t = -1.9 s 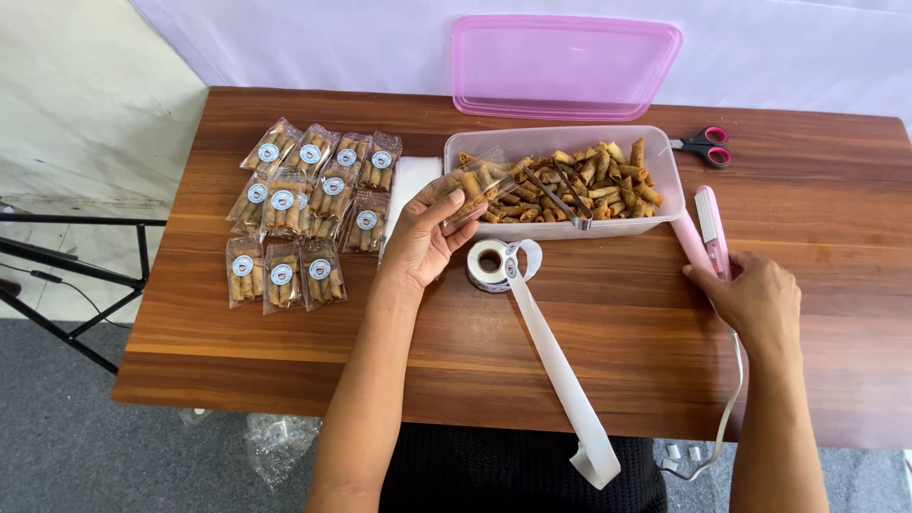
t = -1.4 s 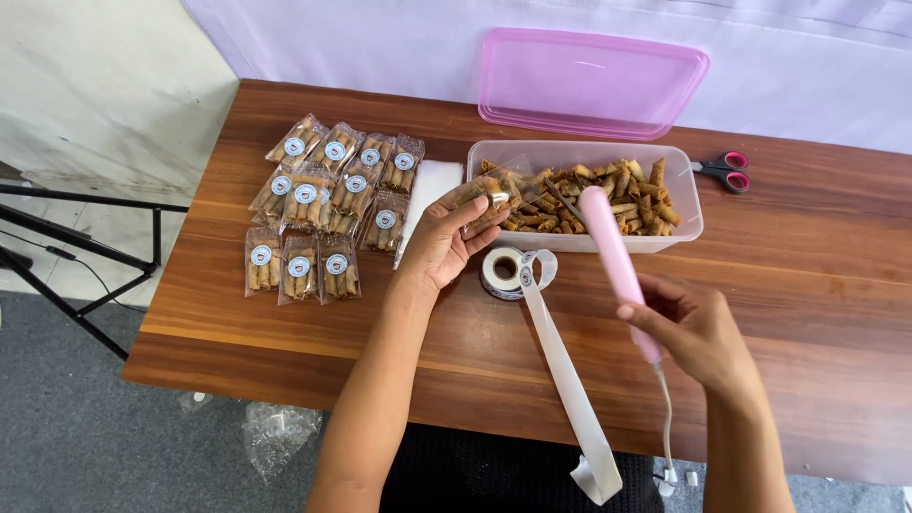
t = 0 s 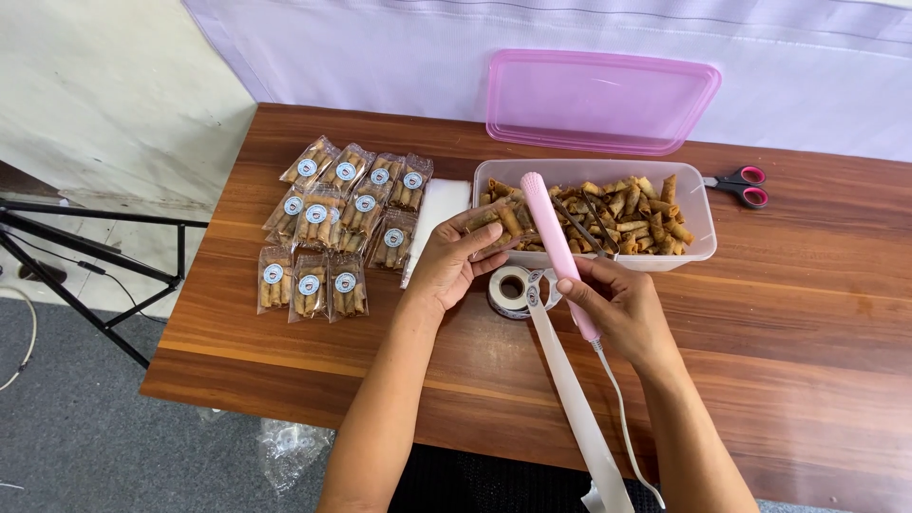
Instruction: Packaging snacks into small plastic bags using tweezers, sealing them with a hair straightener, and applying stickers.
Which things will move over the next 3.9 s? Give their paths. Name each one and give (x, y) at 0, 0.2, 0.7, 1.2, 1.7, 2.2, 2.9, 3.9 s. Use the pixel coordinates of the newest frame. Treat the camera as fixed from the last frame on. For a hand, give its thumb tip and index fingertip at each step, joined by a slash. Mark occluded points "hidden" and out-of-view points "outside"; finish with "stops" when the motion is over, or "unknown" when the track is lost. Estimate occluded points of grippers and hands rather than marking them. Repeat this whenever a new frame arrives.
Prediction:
left hand: (501, 229)/(501, 208) (499, 227)/(500, 206) (496, 228)/(504, 199) (496, 221)/(495, 197) (506, 228)/(500, 193) (507, 227)/(494, 187) (499, 222)/(485, 185) (509, 229)/(499, 197)

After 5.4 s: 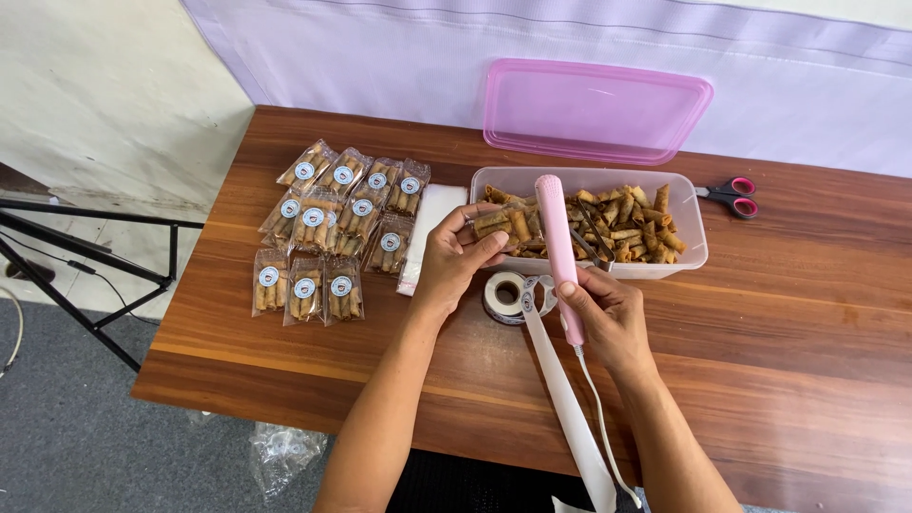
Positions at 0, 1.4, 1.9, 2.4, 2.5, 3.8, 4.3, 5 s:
clear bag of snack rolls: (506, 225) (507, 220) (501, 217) (505, 220) (509, 224) (583, 276) (636, 323) (588, 327)
pink hair straightener: (560, 258) (562, 259) (564, 259) (562, 259) (563, 260) (740, 306) (744, 317) (744, 317)
left hand: (505, 235)/(497, 207) (500, 231)/(494, 202) (491, 225)/(487, 200) (495, 230)/(491, 202) (501, 232)/(497, 205) (560, 293)/(564, 264) (617, 340)/(611, 306) (547, 319)/(559, 299)
right hand: (561, 284)/(552, 282) (560, 284)/(555, 275) (562, 286)/(559, 272) (560, 287)/(557, 270) (559, 285)/(556, 269) (721, 326)/(753, 347) (656, 327)/(659, 305) (602, 331)/(600, 331)

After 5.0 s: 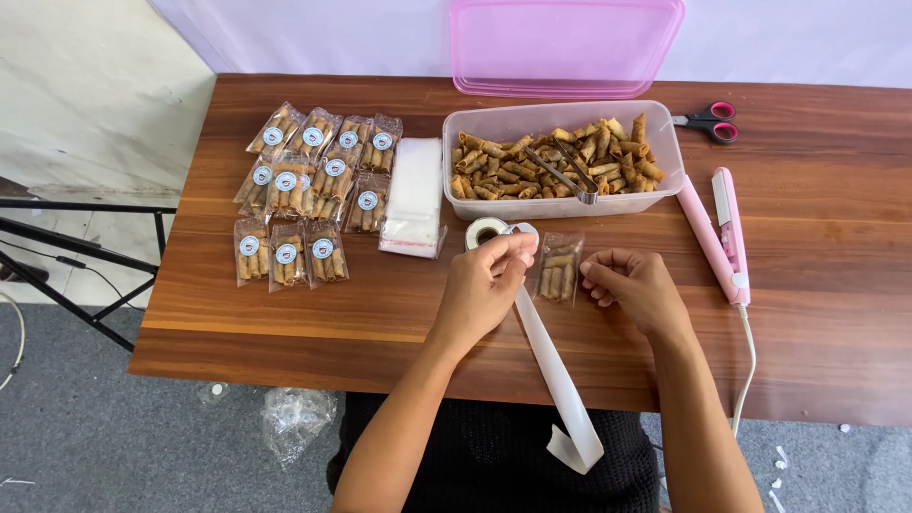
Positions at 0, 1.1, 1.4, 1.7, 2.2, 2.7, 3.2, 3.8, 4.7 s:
round blue sticker: hidden (509, 249) (517, 251) (523, 234) (523, 235) (523, 233) (520, 237) (515, 236) (587, 253)
left hand: (525, 258)/(536, 237) (495, 272)/(495, 265) (513, 254)/(516, 224) (521, 240)/(524, 207) (519, 247)/(524, 205) (511, 248)/(522, 209) (512, 235)/(520, 208) (508, 228)/(513, 199) (517, 245)/(520, 226)
right hand: (584, 269)/(583, 270) (517, 276)/(515, 271) (528, 282)/(531, 271) (536, 239)/(540, 222) (529, 237)/(530, 218) (529, 237)/(528, 229) (524, 240)/(531, 224) (526, 240)/(527, 235) (589, 255)/(596, 246)

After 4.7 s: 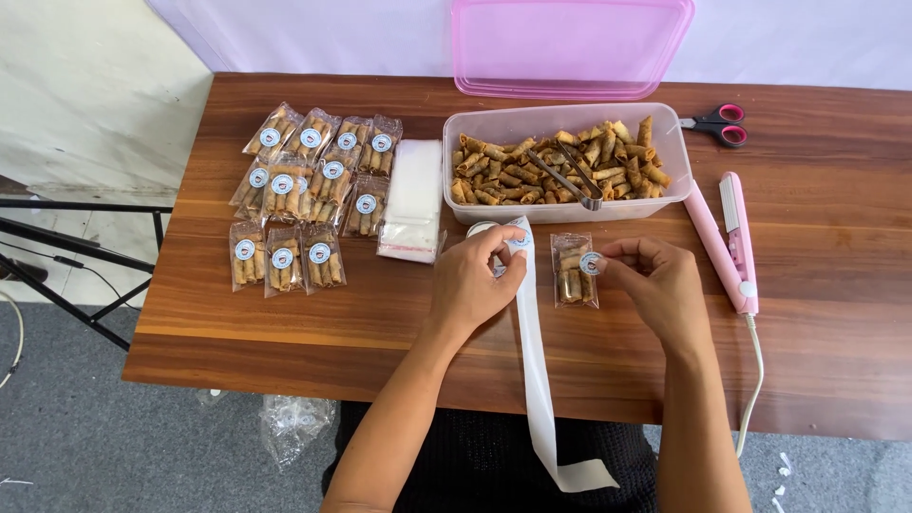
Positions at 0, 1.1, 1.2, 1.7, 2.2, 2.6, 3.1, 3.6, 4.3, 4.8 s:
clear bag of snack rolls: (573, 271) (574, 271) (574, 270) (574, 272) (579, 271) (569, 262) (565, 264) (560, 250) (547, 243) (535, 236)
sticker roll with white backing strip: (526, 279) (490, 278) stops
round blue sticker: (591, 264) (573, 262) (573, 263) (573, 265) (579, 266) (570, 276) (564, 263) (563, 251) (549, 247) (539, 233)
left hand: (519, 255)/(522, 235) (565, 289)/(564, 283) (565, 289)/(564, 284) (563, 291)/(562, 287) (557, 277)/(567, 263) (566, 265)/(570, 239) (563, 248)/(570, 238) (564, 250)/(561, 224) (557, 251)/(551, 226) (535, 240)/(539, 211)
right hand: (593, 266)/(600, 257) (582, 267)/(596, 249) (580, 267)/(595, 249) (568, 270)/(589, 261) (576, 268)/(591, 246) (561, 276)/(579, 244) (565, 252)/(577, 240) (576, 234)/(587, 233) (603, 241)/(606, 231) (701, 259)/(732, 255)

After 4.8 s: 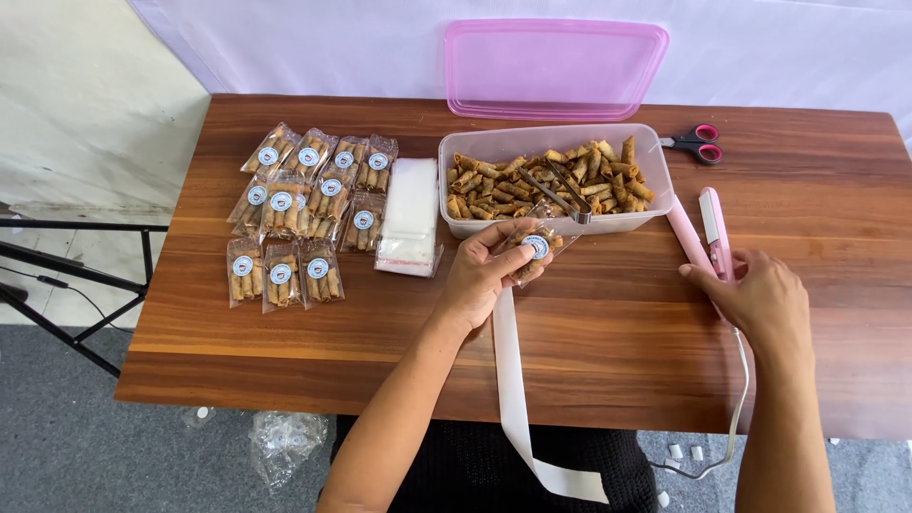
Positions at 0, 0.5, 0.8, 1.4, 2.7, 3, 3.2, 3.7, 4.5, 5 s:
clear bag of snack rolls: (533, 249) (525, 229) (515, 224) (509, 231) (511, 209) (507, 211) (509, 213) (508, 211) stops
pink hair straightener: (708, 249) (679, 250) (594, 273) (573, 258) (561, 243) stops
round blue sticker: (534, 247) (521, 234) (514, 228) (519, 234) (522, 210) (519, 212) (522, 214) (521, 212) stops
left hand: (531, 254)/(534, 226) (514, 243)/(508, 220) (504, 236)/(497, 207) (514, 239)/(501, 204) (506, 220)/(493, 186) (498, 216)/(493, 189) (502, 216)/(496, 190) (500, 216)/(493, 189) stops
right hand: (686, 269)/(714, 265) (678, 288)/(678, 255) (603, 313)/(598, 274) (573, 293)/(574, 261) (564, 271)/(553, 256) (561, 271)/(552, 257) stops

